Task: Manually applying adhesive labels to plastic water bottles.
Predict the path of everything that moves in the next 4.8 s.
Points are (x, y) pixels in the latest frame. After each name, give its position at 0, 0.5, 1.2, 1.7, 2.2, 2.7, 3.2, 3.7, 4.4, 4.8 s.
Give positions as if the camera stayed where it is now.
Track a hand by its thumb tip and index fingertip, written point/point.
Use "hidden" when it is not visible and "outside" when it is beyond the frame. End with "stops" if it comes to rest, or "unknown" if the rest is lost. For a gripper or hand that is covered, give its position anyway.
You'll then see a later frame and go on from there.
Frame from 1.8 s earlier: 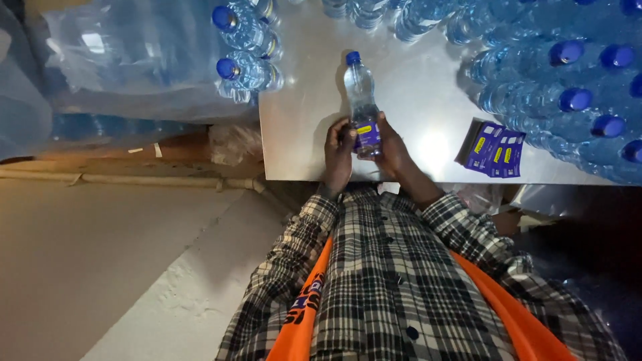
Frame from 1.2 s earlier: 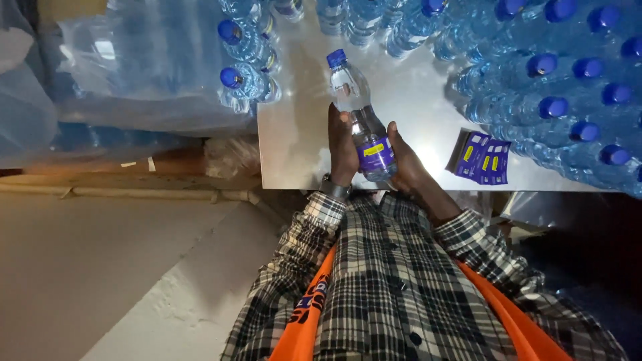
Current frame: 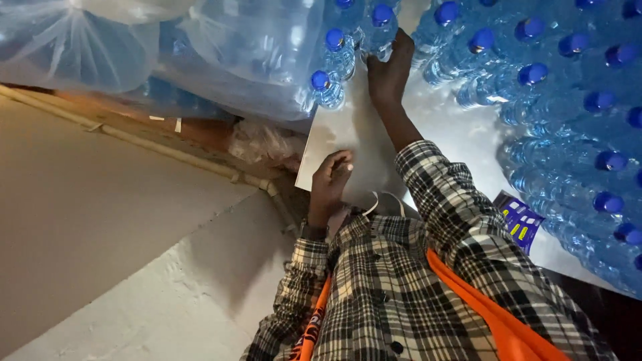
purple adhesive label: hidden hidden (525, 222) (497, 247) (510, 246) (499, 243) (498, 250) (486, 242) (503, 229) (536, 233)
left hand: (351, 167)/(349, 152) (385, 224)/(396, 210) (418, 219)/(423, 209) (501, 229)/(505, 230) (511, 243)/(506, 244) (497, 225)/(494, 230) (503, 244)/(499, 244) (491, 222)/(489, 224) (486, 240)/(482, 244) (481, 237)/(483, 236)
right hand: (372, 56)/(391, 26) (509, 245)/(519, 234) (514, 227)/(513, 226) (484, 248)/(477, 235) (523, 242)/(516, 243) (524, 245)/(513, 243) (515, 247)/(515, 248) (508, 247)/(505, 246) (501, 241)/(494, 245) (516, 248)/(513, 243)

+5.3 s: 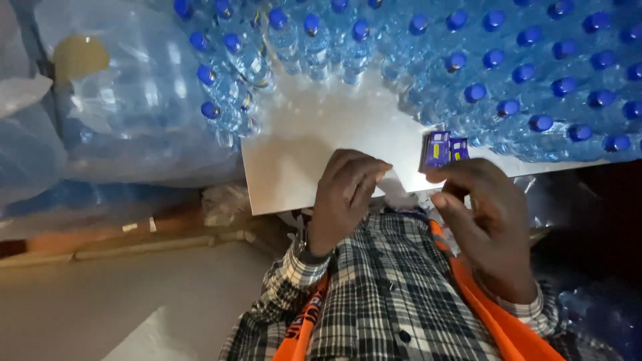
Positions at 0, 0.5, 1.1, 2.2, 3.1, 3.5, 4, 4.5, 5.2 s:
clear water bottle with blue cap: (286, 46) (286, 46) (286, 46) (286, 46) (286, 46) (286, 46) (286, 46) (286, 46) (295, 69)
purple adhesive label: (393, 187) (388, 199) (387, 195) (400, 177) (371, 183) (374, 179) (390, 153) (370, 164) (367, 165)
left hand: (375, 175)/(387, 164) (385, 184)/(375, 162) (374, 182)/(380, 183) (385, 174)/(384, 174) (379, 168)/(373, 156) (368, 166)/(367, 164) (332, 189)/(322, 173) (362, 163)/(361, 163) (311, 80)/(294, 65)
right hand: (435, 194)/(427, 175) (417, 186)/(413, 178) (419, 182)/(416, 180) (405, 180)/(422, 158) (379, 173)/(376, 166) (381, 175)/(376, 171) (427, 168)/(417, 157) (388, 180)/(406, 130) (387, 155)/(389, 153)

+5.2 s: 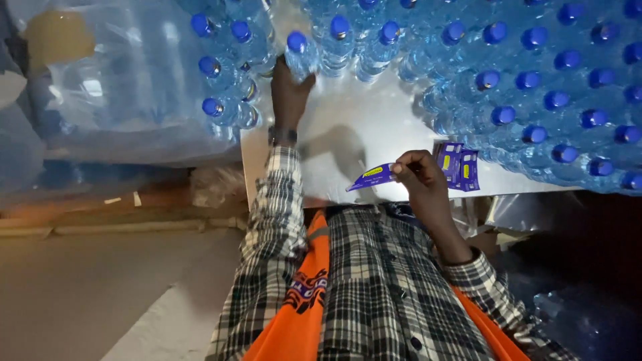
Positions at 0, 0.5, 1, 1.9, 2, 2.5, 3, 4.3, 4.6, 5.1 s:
clear water bottle with blue cap: (300, 60) (340, 149) (348, 152) (346, 151) (344, 150) (346, 147) (322, 151) (262, 87) stops
purple adhesive label: (374, 175) (337, 186) (347, 183) (344, 181) (346, 177) (351, 172) (344, 181) hidden hidden hidden
left hand: (317, 72)/(299, 53) (322, 159)/(316, 155) (337, 171)/(335, 171) (336, 167)/(334, 171) (332, 164)/(332, 171) (354, 136)/(338, 138) (316, 150)/(316, 133) (394, 219)/(393, 214) (389, 208)/(386, 200) (401, 192)/(400, 180)
right hand: (396, 167)/(398, 164) (357, 175)/(359, 174) (363, 176)/(364, 179) (363, 173)/(358, 171) (366, 168)/(356, 166) (369, 169)/(356, 176) (354, 144)/(342, 139) (457, 168)/(470, 170) (454, 177)/(462, 183) (484, 177)/(483, 181)

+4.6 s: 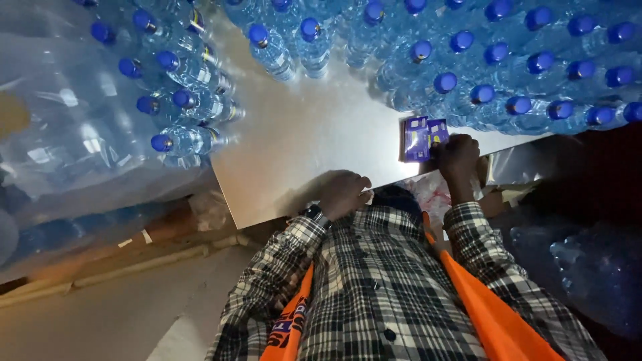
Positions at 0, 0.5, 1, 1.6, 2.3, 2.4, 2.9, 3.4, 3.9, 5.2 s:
clear water bottle with blue cap: (274, 57) (274, 57) (274, 57) (274, 57) (274, 57) (274, 57) (274, 57) (274, 57) (274, 57) (320, 152)
purple adhesive label: (437, 135) (442, 140) (404, 164) (395, 177) (378, 192) (373, 190) (341, 154) (366, 171) (375, 145) (333, 182)
white label backing paper: hidden hidden hidden hidden (389, 176) (390, 180) (403, 174) hidden hidden hidden
left hand: (371, 194)/(367, 185) (376, 176)/(374, 163) (395, 152)/(396, 151) (388, 174)/(393, 172) (376, 176)/(382, 177) (373, 171)/(379, 177) (317, 155)/(320, 154) (364, 167)/(366, 158) (317, 138)/(324, 138) (324, 173)/(323, 177)
right hand: (434, 145)/(443, 149) (459, 140)/(459, 143) (424, 163)/(410, 155) (406, 162)/(404, 168) (390, 176)/(389, 176) (390, 180)/(385, 172) (418, 169)/(426, 168) (379, 165)/(374, 161) (401, 152)/(395, 151) (346, 178)/(343, 166)

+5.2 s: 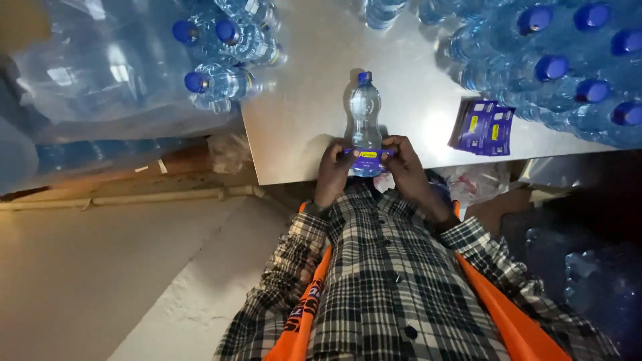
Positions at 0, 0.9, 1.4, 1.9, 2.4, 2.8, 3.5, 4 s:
clear water bottle with blue cap: (364, 123) (366, 122) (364, 121) (358, 125) (362, 123) (318, 121) (255, 89) (262, 108)
purple adhesive label: (368, 157) (365, 157) (367, 150) (366, 150) (378, 158) (351, 155) hidden hidden
left hand: (362, 146)/(358, 149) (359, 147)/(356, 148) (361, 142)/(361, 141) (357, 112)/(348, 109) (337, 99)/(357, 62) (347, 106)/(289, 73) (276, 72)/(232, 67) (263, 122)/(226, 115)
right hand: (382, 155)/(383, 141) (374, 151)/(381, 139) (384, 127)/(378, 129) (382, 136)/(373, 138) (406, 128)/(357, 153) (346, 170)/(357, 137) (500, 138)/(518, 131) (496, 133)/(495, 136)

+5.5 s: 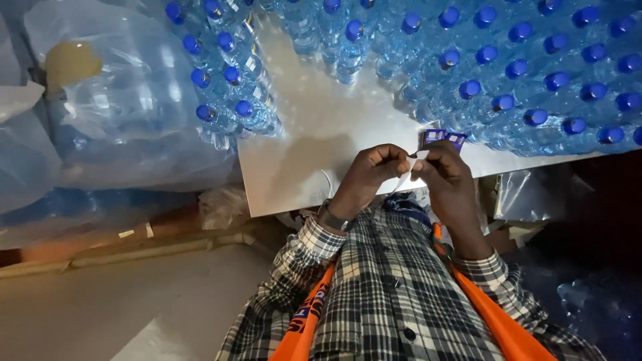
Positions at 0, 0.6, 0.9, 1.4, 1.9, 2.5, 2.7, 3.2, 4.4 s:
clear water bottle with blue cap: (350, 56) (350, 56) (350, 56) (350, 56) (350, 56) (350, 56) (350, 56) (353, 68) (350, 142)
purple adhesive label: (409, 168) (403, 166) (399, 174) (374, 133) (396, 158) (408, 135) (457, 118) (408, 154) (352, 183)
white label backing paper: hidden hidden (406, 160) (428, 172) hidden hidden hidden hidden hidden
left hand: (409, 160)/(410, 161) (403, 155)/(405, 154) (401, 153)/(404, 152) (351, 140)/(353, 134) (383, 151)/(388, 145) (354, 140)/(355, 144) (351, 188)/(346, 156) (368, 80)/(338, 67) (347, 176)/(342, 179)
right hand: (419, 160)/(418, 161) (395, 173)/(405, 150) (411, 161)/(407, 152) (445, 166)/(442, 179) (405, 159)/(402, 152) (441, 147)/(429, 150) (486, 140)/(479, 136) (420, 161)/(428, 144) (362, 174)/(365, 162)

